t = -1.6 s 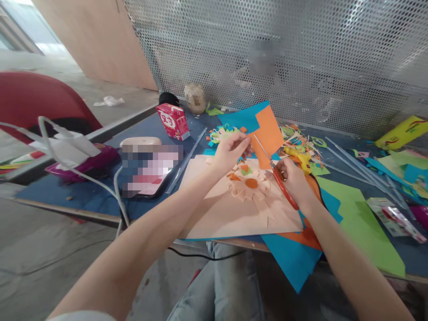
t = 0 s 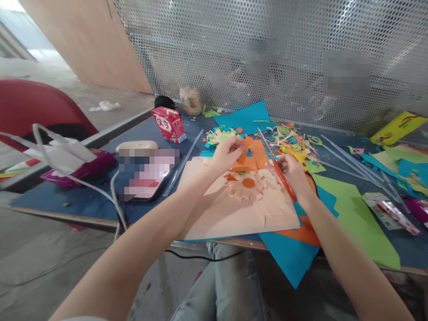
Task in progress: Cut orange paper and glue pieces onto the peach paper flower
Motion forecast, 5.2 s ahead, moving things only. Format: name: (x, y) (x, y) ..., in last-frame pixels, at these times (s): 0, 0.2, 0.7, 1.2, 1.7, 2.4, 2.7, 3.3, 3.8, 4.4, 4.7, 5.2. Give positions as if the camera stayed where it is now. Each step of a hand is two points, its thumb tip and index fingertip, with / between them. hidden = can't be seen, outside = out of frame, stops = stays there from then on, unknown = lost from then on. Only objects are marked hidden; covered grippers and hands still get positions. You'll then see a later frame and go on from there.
red and yellow scissors: (278, 166) (277, 166) (275, 167) (272, 172) (273, 173) (271, 173) (271, 173) (273, 173) stops
small orange paper piece: (242, 144) (240, 142) (236, 141) (235, 135) (236, 136) (235, 133) (236, 132) (234, 133) (236, 131) stops
left hand: (245, 148)/(245, 147) (245, 145)/(247, 142) (245, 144)/(246, 137) (244, 141)/(233, 127) (241, 136)/(237, 136) (247, 140)/(234, 131) (246, 139)/(235, 138) (249, 141)/(244, 141) (247, 138)/(239, 140) (250, 141)/(243, 143) stops
right hand: (267, 165)/(278, 165) (266, 167)/(277, 166) (267, 169)/(276, 165) (267, 172)/(273, 168) (265, 173)/(273, 168) stops

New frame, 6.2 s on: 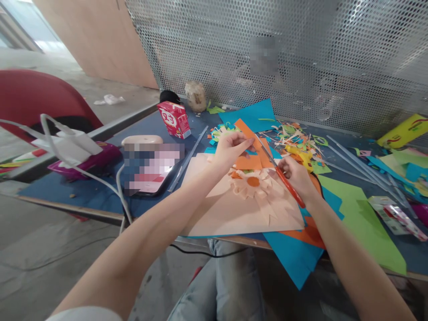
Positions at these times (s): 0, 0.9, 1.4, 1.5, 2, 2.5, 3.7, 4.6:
right hand: (267, 173)/(279, 171) (267, 174)/(279, 170) (266, 173)/(279, 171) (267, 173)/(279, 171) (268, 173)/(279, 170) (267, 174)/(279, 171) (268, 173)/(279, 171) (277, 168)/(284, 168)

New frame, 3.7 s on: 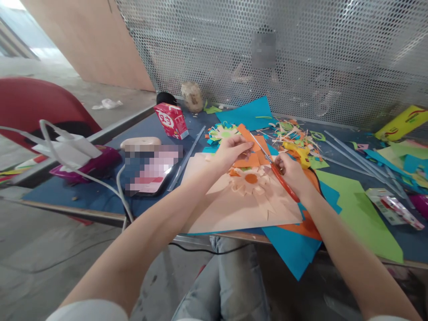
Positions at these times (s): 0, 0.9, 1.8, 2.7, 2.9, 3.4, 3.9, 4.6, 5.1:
small orange paper piece: (245, 136) (244, 135) (247, 149) (243, 148) (244, 151) stops
yellow glue gun: (298, 152) (298, 152) (298, 152) (302, 144) (301, 141) (294, 136) (291, 136) stops
left hand: (256, 143)/(249, 146) (250, 140)/(248, 146) (245, 148)/(245, 154) (249, 147)/(247, 153) (251, 149)/(248, 155) (253, 151)/(249, 159) stops
right hand: (265, 169)/(276, 167) (274, 164)/(281, 164) (277, 171)/(285, 166) (306, 155)/(311, 150) (300, 146)/(307, 146) (289, 150)/(303, 140) (288, 150)/(299, 141) stops

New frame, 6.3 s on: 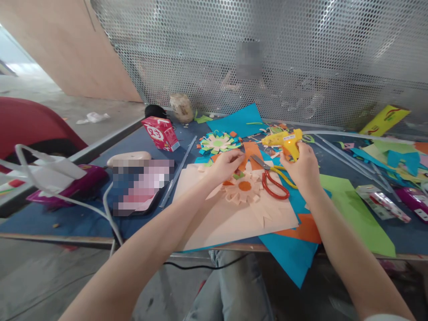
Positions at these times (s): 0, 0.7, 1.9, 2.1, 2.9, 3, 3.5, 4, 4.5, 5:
narrow orange paper strip: hidden hidden hidden hidden hidden hidden (250, 157) (250, 156) (249, 154) (246, 150)
yellow glue gun: (284, 141) (282, 154) stops
peach paper flower: (245, 186) (245, 186) (251, 183) (251, 183) (253, 184) (253, 183) (254, 180) stops
left hand: (244, 158)/(245, 161) (233, 154)/(239, 150) (233, 148)/(231, 148) (234, 148)/(233, 146) (245, 155)/(243, 157) (245, 155)/(243, 157) (248, 158)/(247, 157) (248, 155)/(246, 153) (250, 154)/(246, 150) (250, 152)/(242, 150)
right hand: (281, 153)/(291, 146) (275, 160)/(278, 155) (259, 175)/(263, 161) (258, 175)/(260, 165) (258, 176)/(261, 174) (259, 174)/(261, 174) (260, 172)/(263, 173) stops

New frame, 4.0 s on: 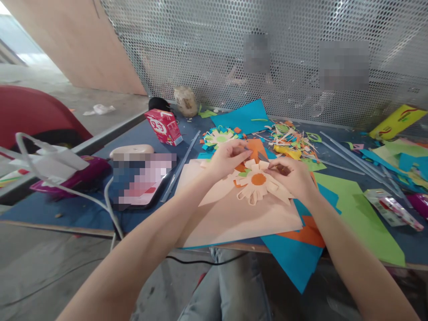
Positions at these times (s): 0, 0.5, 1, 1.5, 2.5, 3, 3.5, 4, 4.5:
narrow orange paper strip: (255, 154) (255, 152) (252, 147) (264, 146) (257, 150) (250, 144) (251, 155) (255, 151) (253, 141)
peach paper flower: (259, 179) (258, 177) (258, 176) (262, 164) (265, 171) (265, 177) stops
left hand: (253, 153)/(251, 151) (256, 152)/(251, 148) (256, 150)/(248, 147) (264, 169)/(258, 145) (259, 161)/(260, 157) (256, 155)/(253, 158) (251, 157)/(256, 154) (255, 154)/(256, 156) (261, 156)/(255, 159)
right hand: (266, 170)/(268, 171) (266, 171)/(270, 173) (266, 169)/(269, 170) (279, 166)/(278, 167) (275, 167)/(273, 165) (273, 166)/(273, 164) stops

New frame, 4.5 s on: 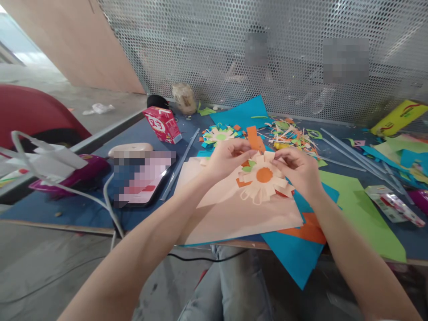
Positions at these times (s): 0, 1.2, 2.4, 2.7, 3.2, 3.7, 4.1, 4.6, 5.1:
small orange paper piece: (243, 158) (241, 154) (247, 148) (243, 151) (240, 155) (240, 156) (237, 152) (235, 150) (232, 149)
narrow orange paper strip: (253, 138) (255, 186) (271, 135) (267, 174) (260, 172) (263, 174) (260, 163) (256, 156) (254, 155)
yellow glue gun: (289, 148) (289, 148) (289, 148) (289, 148) (289, 148) (289, 148) (293, 151) (310, 128) (290, 141)
peach paper flower: (264, 175) (268, 156) (267, 164) (266, 149) (260, 146) (260, 144) (249, 140) (245, 131) (242, 131)
left hand: (260, 152)/(254, 156) (254, 163)/(257, 165) (261, 164)/(255, 139) (251, 151)/(249, 141) (258, 155)/(252, 150) (255, 160)/(237, 136) (249, 153)/(237, 140) (244, 146)/(233, 141) (241, 144)/(235, 140)
right hand: (272, 162)/(273, 159) (280, 169)/(274, 175) (277, 156)/(277, 151) (279, 156)/(276, 159) (278, 160)/(268, 162) (288, 152)/(283, 141) (293, 159)/(298, 162) (298, 147)/(303, 147) (283, 151)/(285, 150)

